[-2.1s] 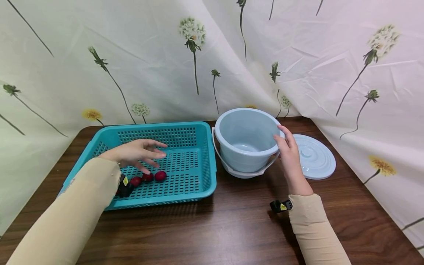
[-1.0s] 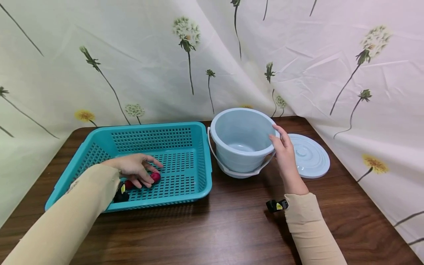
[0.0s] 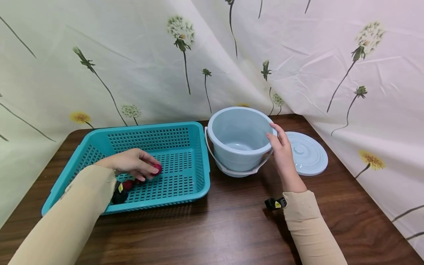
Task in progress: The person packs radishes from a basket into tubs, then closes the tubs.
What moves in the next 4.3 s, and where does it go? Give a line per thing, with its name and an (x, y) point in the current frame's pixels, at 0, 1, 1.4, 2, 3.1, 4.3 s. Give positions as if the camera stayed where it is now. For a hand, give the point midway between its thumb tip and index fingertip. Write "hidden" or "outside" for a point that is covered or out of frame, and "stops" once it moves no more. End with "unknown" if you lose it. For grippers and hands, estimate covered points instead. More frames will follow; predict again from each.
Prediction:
small red radish: (156, 169) (176, 147) (190, 142) (206, 136) (235, 129) hidden
left hand: (151, 167) (170, 145) (184, 141) (200, 136) (228, 127) (228, 130)

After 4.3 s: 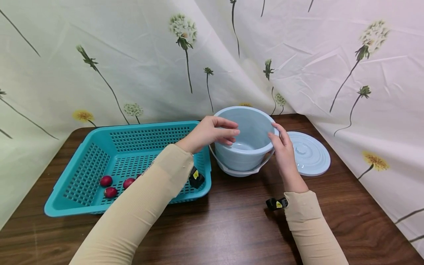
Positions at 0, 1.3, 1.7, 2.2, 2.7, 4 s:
left hand: (229, 129) (217, 123) (201, 128) (177, 136) (152, 149) (136, 165)

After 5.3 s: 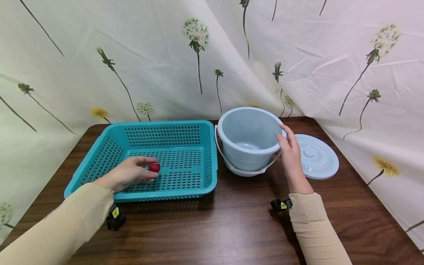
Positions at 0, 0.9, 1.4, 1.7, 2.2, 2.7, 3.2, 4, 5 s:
small red radish: (154, 168) (155, 153) (164, 145) (174, 143) (195, 131) (219, 124) (231, 123) (239, 123) (240, 124)
left hand: (150, 166) (149, 150) (158, 141) (170, 139) (191, 129) (215, 122) (228, 122) (235, 122) (236, 125)

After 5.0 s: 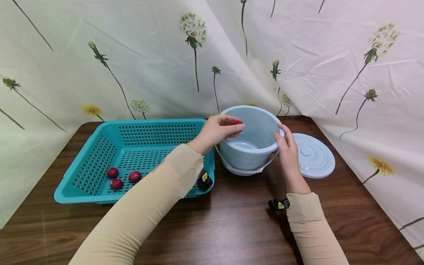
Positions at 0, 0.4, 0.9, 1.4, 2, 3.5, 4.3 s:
small red radish: (238, 123) (242, 146) hidden hidden hidden hidden hidden
left hand: (234, 124) (233, 124) (234, 122) (229, 118) (200, 122) (121, 150) (109, 157)

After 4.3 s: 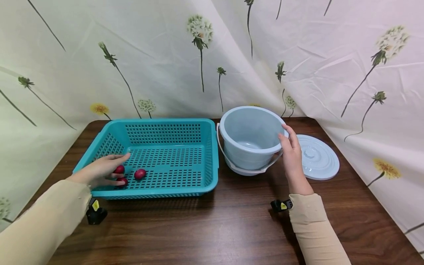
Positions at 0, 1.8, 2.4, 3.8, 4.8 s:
small red radish: (119, 169) hidden hidden (140, 153) (187, 131)
left hand: (116, 155) (109, 172) (110, 175) (135, 147) (179, 121)

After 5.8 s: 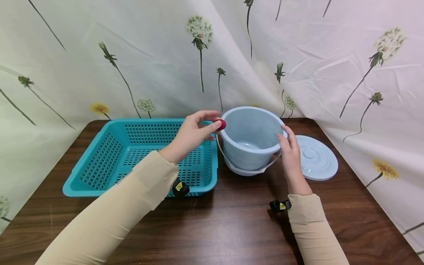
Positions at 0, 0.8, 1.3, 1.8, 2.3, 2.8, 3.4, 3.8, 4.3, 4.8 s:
small red radish: (221, 124) (239, 124) (241, 126) (242, 127) (244, 133) (247, 137) (251, 143) stops
left hand: (212, 118) (231, 119) (235, 121) (235, 122) (235, 121) (237, 120) (230, 122) (214, 131) (188, 139) (166, 142)

